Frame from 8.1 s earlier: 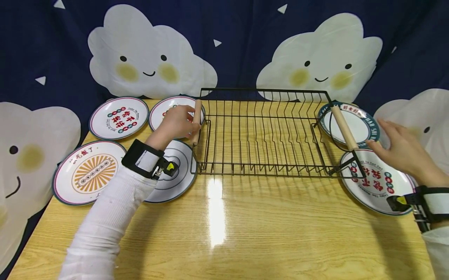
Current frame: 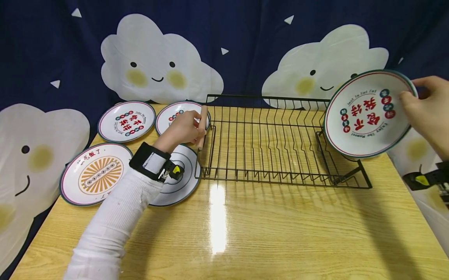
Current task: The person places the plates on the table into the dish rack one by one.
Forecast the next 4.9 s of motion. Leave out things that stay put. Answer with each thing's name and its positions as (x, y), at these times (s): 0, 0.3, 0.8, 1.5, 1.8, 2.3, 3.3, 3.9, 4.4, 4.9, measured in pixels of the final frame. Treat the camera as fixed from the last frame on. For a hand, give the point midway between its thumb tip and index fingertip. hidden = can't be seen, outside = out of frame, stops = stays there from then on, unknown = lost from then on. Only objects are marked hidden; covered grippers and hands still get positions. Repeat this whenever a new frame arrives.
white plate with red Chinese characters: (370, 114) (363, 117) (353, 122) (348, 128) (345, 133) (345, 133) (338, 134) (335, 135) stops
right hand: (413, 88) (400, 90) (384, 95) (374, 100) (371, 104) (369, 104) (354, 107) (347, 107) (341, 106) (338, 107)

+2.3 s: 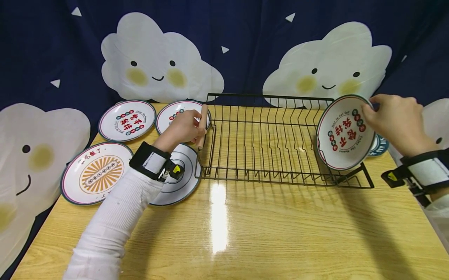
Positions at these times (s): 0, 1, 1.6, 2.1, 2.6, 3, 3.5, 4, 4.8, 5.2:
white plate with red Chinese characters: (347, 132) (339, 133) (336, 134) (334, 134) stops
white plate with wide teal lettered rim: (379, 145) (379, 145) (379, 145) (379, 145) (379, 145) (379, 145) (379, 145) (379, 145) (379, 145) (351, 134)
right hand: (371, 103) (356, 107) (348, 106) (343, 105) (339, 106) (355, 103) (369, 121) (365, 137) (352, 147) (350, 151)

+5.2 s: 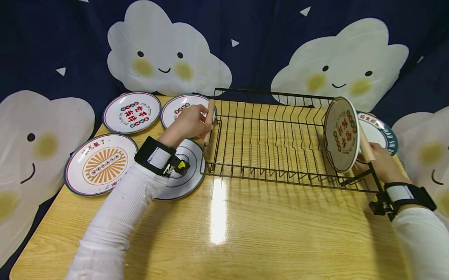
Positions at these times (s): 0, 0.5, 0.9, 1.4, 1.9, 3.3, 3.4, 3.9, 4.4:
white plate with wide teal lettered rim: (368, 136) (368, 136) (368, 137) (368, 136) (370, 136) (375, 136) (375, 135) (374, 124) (390, 118)
right hand: (360, 153) (358, 154) (359, 153) (362, 152) (364, 155) (378, 144) (380, 144) (388, 137) (388, 127)

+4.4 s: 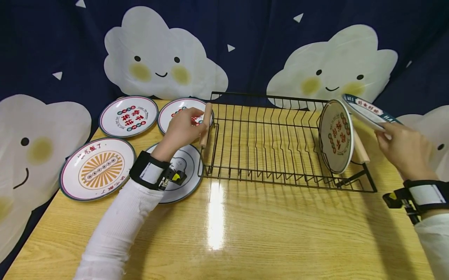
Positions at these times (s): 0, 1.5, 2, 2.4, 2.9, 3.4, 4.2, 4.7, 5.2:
white plate with wide teal lettered rim: (372, 115) (344, 92) (314, 101) (286, 119) (265, 132) (258, 136) (252, 136) stops
left hand: (206, 118) (230, 124) (232, 119) (232, 117) (229, 123) (224, 128) (218, 130) stops
right hand: (380, 129) (350, 116) (327, 128) (301, 143) (280, 155) (272, 159) (295, 131) (289, 134) (288, 135)

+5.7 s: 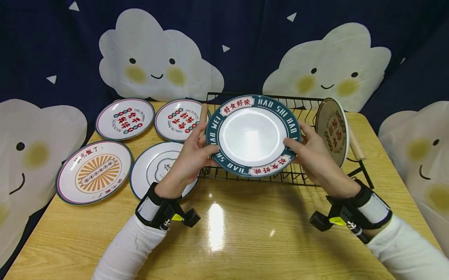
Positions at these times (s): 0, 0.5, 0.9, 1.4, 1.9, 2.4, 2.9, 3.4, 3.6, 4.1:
white plate with wide teal lettered rim: (253, 135) (257, 134) (268, 129) (283, 122) (295, 120) (308, 116) (316, 114) (319, 115) (322, 115) (326, 116)
left hand: (218, 133) (219, 133) (212, 131) (201, 123) (197, 121) (202, 123) stops
right hand: (287, 129) (292, 124) (303, 118) (318, 109) (329, 104) (340, 99) (349, 93) (346, 93) (347, 92) (349, 95)

